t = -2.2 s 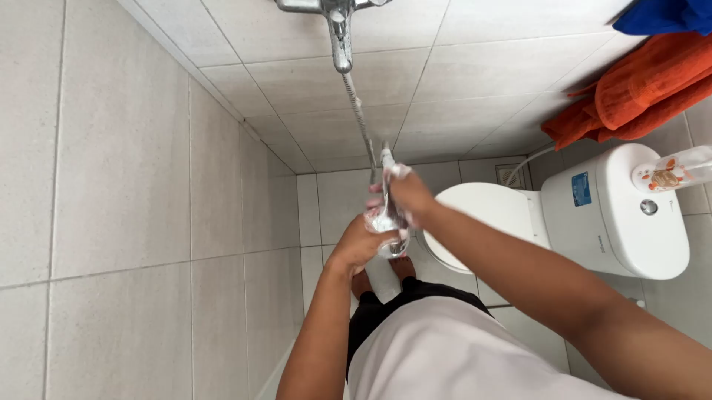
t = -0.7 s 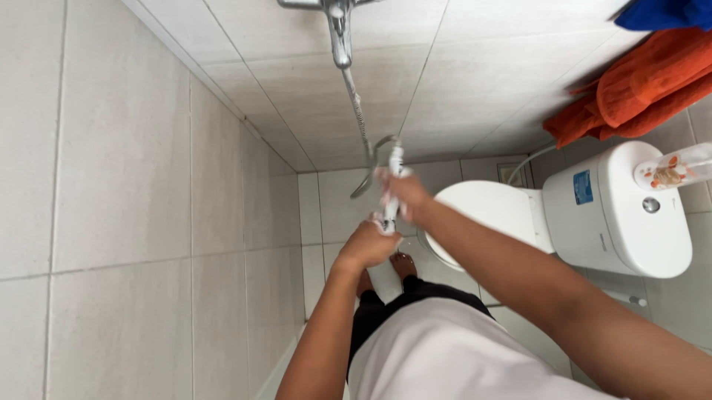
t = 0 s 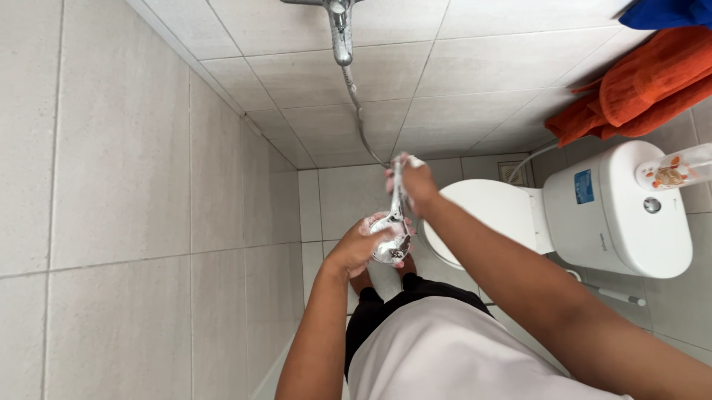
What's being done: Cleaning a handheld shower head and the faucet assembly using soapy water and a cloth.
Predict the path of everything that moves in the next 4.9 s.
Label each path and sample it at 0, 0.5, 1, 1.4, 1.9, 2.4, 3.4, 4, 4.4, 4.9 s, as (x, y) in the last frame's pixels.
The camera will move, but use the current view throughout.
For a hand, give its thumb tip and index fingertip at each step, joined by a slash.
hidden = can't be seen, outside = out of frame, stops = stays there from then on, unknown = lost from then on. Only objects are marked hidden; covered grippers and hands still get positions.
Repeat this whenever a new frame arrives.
chrome handheld shower head: (393, 228) (390, 234) (389, 226) (383, 225) (372, 230) (369, 214) (382, 227) (376, 234) (372, 237) (358, 276)
flexible metal shower hose: (365, 139) (360, 165) (340, 156) (345, 147) (345, 159) (329, 148) (341, 160) (351, 138) (364, 158) (360, 154)
small soapy white cloth: (412, 163) (402, 182) (403, 176) (396, 147) (366, 202) (375, 207) (403, 190) (400, 181) (415, 157) (397, 194)
left hand: (400, 229)/(407, 222) (401, 255)/(405, 240) (402, 244)/(402, 234) (397, 231)/(402, 225) (359, 205)/(383, 204) (358, 201)/(383, 191) (385, 231)/(379, 210) (377, 239)/(386, 227) (373, 241)/(384, 232) (380, 241)/(377, 238)
right hand: (399, 160)/(394, 162) (390, 203)/(388, 206) (395, 171)/(387, 177) (393, 138)/(371, 165) (371, 214)/(359, 197) (377, 210)/(366, 184) (389, 190)/(380, 200) (394, 185)/(384, 175) (405, 160)/(413, 139) (399, 180)/(383, 182)

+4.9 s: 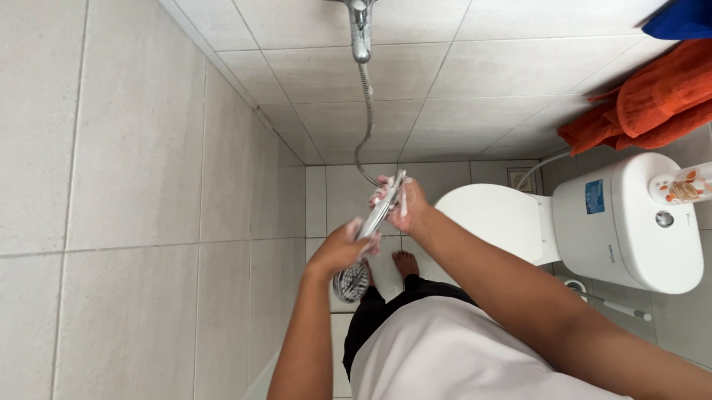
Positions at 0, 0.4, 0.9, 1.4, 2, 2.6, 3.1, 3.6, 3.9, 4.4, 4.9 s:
chrome handheld shower head: (355, 272) (352, 272) (370, 213) (371, 200) (371, 198) hidden hidden hidden (376, 219) hidden hidden
flexible metal shower hose: (358, 150) (366, 138) (363, 152) (360, 131) (356, 130) (356, 123) (361, 127) (362, 130) (329, 134) (389, 121) (354, 143)
small soapy white cloth: (395, 191) (395, 177) (386, 179) (380, 181) (400, 166) (384, 181) (384, 173) (378, 175) (395, 155) (386, 158) (389, 173)
left hand: (377, 237)/(375, 234) (378, 205)/(374, 209) (381, 208)/(375, 211) (374, 211)/(374, 205) (371, 206)/(366, 209) (377, 205)/(373, 203) (378, 198)/(378, 189) (375, 200)/(373, 197) (370, 218)/(372, 220) (371, 214)/(376, 220) (383, 206)/(384, 202)
right hand: (397, 177)/(381, 178) (389, 162)/(376, 174) (393, 149)/(384, 164) (365, 192)/(360, 176) (403, 146)/(398, 152) (394, 153)/(388, 175) (384, 155)/(378, 157) (378, 155)/(373, 162) (407, 120)/(399, 136) (395, 126)/(384, 142) (407, 133)/(394, 151)

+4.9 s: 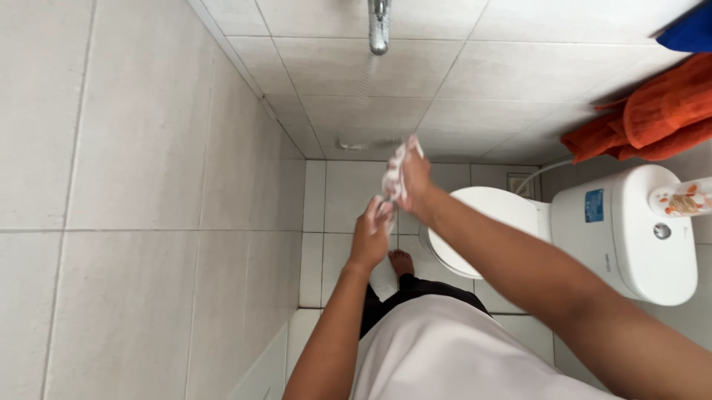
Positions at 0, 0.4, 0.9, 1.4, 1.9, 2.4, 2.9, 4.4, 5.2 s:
chrome handheld shower head: hidden hidden hidden hidden hidden (333, 229) (351, 208) hidden hidden
flexible metal shower hose: (362, 144) (416, 82) (393, 178) (390, 168) (405, 94) (403, 154) (410, 139) (388, 225) (393, 181)
small soapy white cloth: (395, 176) (405, 147) (400, 142) (401, 130) (393, 130) (407, 111) (415, 73) (437, 126) (435, 144)
left hand: (388, 209)/(389, 205) (386, 213)/(389, 213) (382, 204)/(392, 206) (379, 191)/(389, 197) (383, 174)/(396, 179) (388, 180)/(401, 186) (397, 190)/(399, 206) (397, 124)/(402, 119) (383, 134)/(401, 119)
right hand: (415, 137)/(401, 154) (424, 107)/(407, 126) (417, 103)/(400, 116) (422, 93)/(405, 103) (402, 102)/(390, 98) (418, 80)/(403, 88) (437, 24)/(402, 44) (429, 117)/(437, 96) (417, 132)/(423, 127)

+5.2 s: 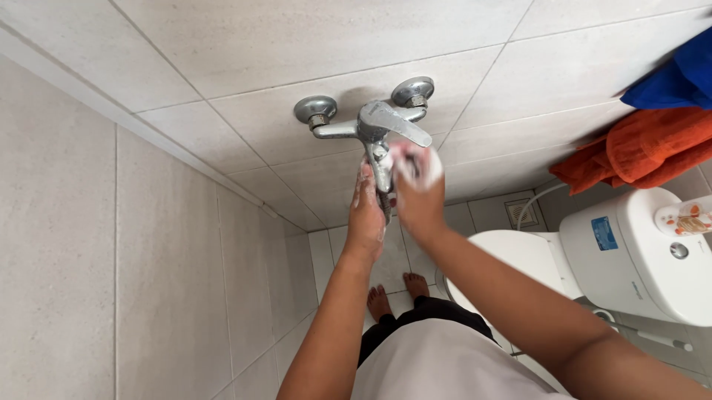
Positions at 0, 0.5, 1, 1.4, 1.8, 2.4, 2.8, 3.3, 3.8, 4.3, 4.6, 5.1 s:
flexible metal shower hose: (386, 209) (385, 216) (383, 223) (381, 230) stops
small soapy white cloth: (414, 166) (412, 163) (401, 154) (405, 141) (435, 161) (420, 87) (396, 102) (374, 106) (388, 117) (403, 139) (401, 85) (369, 98)
left hand: (364, 168)/(377, 151) (380, 169)/(373, 146) (388, 143)/(385, 133) (397, 136)/(391, 125) (400, 154)/(398, 145) (411, 86)/(404, 81) (384, 102)/(377, 98) (357, 110)/(354, 111) (371, 126)/(362, 120) (385, 140)/(379, 127) (363, 139)/(329, 108) (338, 158)/(343, 148)
right hand: (394, 159)/(399, 153) (385, 156)/(399, 156) (411, 176)/(390, 143) (421, 165)/(404, 138) (434, 175)/(422, 163) (443, 103)/(436, 93) (414, 108)/(412, 98) (386, 112)/(386, 101) (406, 124)/(398, 114) (416, 147)/(405, 132) (423, 85)/(425, 70) (371, 155)/(368, 120)

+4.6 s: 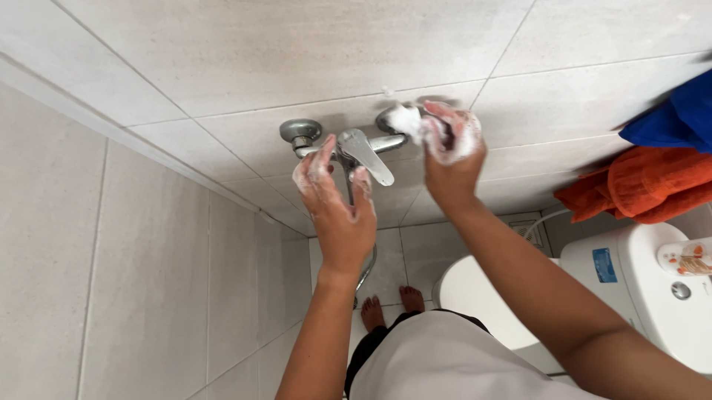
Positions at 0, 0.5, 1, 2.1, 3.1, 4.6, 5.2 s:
small soapy white cloth: (405, 120) (373, 130) (398, 150) (400, 193) (416, 193) (380, 184) (371, 189)
left hand: (363, 173)/(331, 142) (339, 183)/(345, 174) (345, 182)/(351, 173) (364, 193)/(367, 171) (377, 195)/(381, 174) (366, 193)/(366, 177) (355, 209)/(355, 194)
right hand: (427, 122)/(430, 108) (371, 184)/(371, 151) (375, 159)/(371, 151) (404, 202)/(405, 172) (445, 188)/(413, 185) (408, 202)/(411, 184) (403, 184)/(410, 177)

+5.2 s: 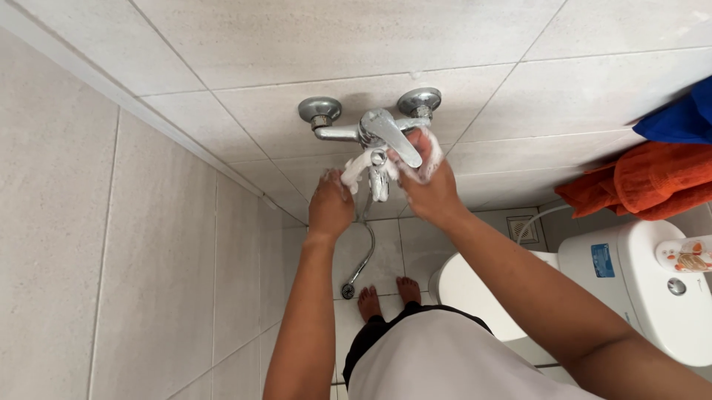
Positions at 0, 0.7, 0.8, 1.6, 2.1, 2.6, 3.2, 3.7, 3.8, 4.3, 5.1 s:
small soapy white cloth: (359, 166) (383, 188) (384, 185) (361, 169) (397, 209) (386, 192) (388, 124) (372, 130) (383, 134) (408, 149) (407, 136)
left hand: (344, 187)/(342, 173) (370, 219)/(365, 195) (374, 227)/(372, 204) (349, 198)/(354, 188) (385, 223)/(391, 194) (395, 190)/(380, 162) (368, 141)/(378, 142) (360, 137)/(363, 120) (367, 139)/(366, 135) (390, 145)/(393, 151) (413, 159)/(413, 146)
right hand: (392, 158)/(399, 150) (396, 207)/(398, 196) (400, 217)/(403, 205) (401, 219)/(405, 185) (404, 212)/(396, 203) (392, 209)/(400, 183) (402, 150)/(402, 131) (384, 155)/(372, 128) (410, 164)/(397, 134) (420, 169)/(418, 133) (437, 176)/(404, 121)

